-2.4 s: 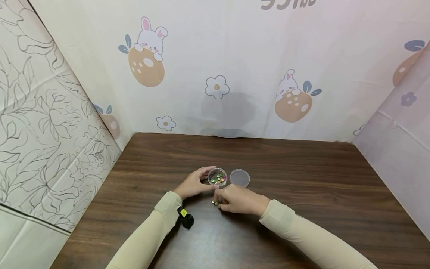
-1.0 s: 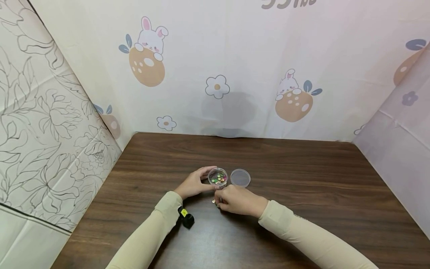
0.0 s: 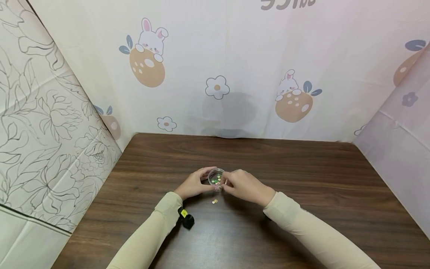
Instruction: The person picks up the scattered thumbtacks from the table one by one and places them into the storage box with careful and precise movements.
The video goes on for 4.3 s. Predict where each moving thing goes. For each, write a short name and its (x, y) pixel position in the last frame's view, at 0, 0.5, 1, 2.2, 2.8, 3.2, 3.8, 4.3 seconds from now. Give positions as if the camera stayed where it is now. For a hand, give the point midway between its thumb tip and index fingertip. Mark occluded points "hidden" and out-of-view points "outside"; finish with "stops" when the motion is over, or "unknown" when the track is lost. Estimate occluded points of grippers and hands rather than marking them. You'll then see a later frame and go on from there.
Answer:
right hand: (230, 186) (230, 180) (227, 177) (225, 185) (224, 196) (222, 203) stops

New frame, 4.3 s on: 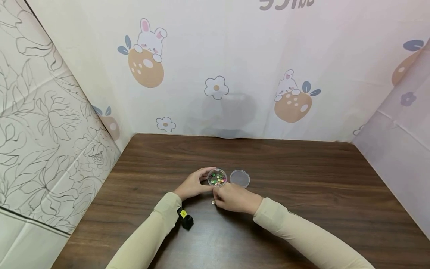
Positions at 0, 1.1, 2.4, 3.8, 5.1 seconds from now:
right hand: (222, 202) (227, 178) (224, 179) (221, 204) (222, 207)

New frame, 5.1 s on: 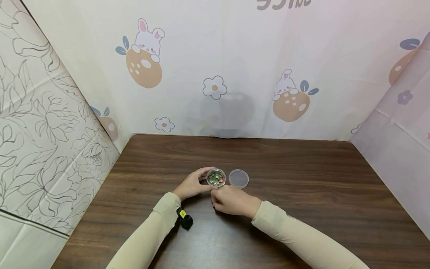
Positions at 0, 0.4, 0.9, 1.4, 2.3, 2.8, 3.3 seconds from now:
pale gold thumbtack: hidden hidden (217, 195) (219, 178) hidden hidden hidden
right hand: (221, 206) (223, 207) (222, 199) (226, 180) (224, 177) (231, 176) (234, 180)

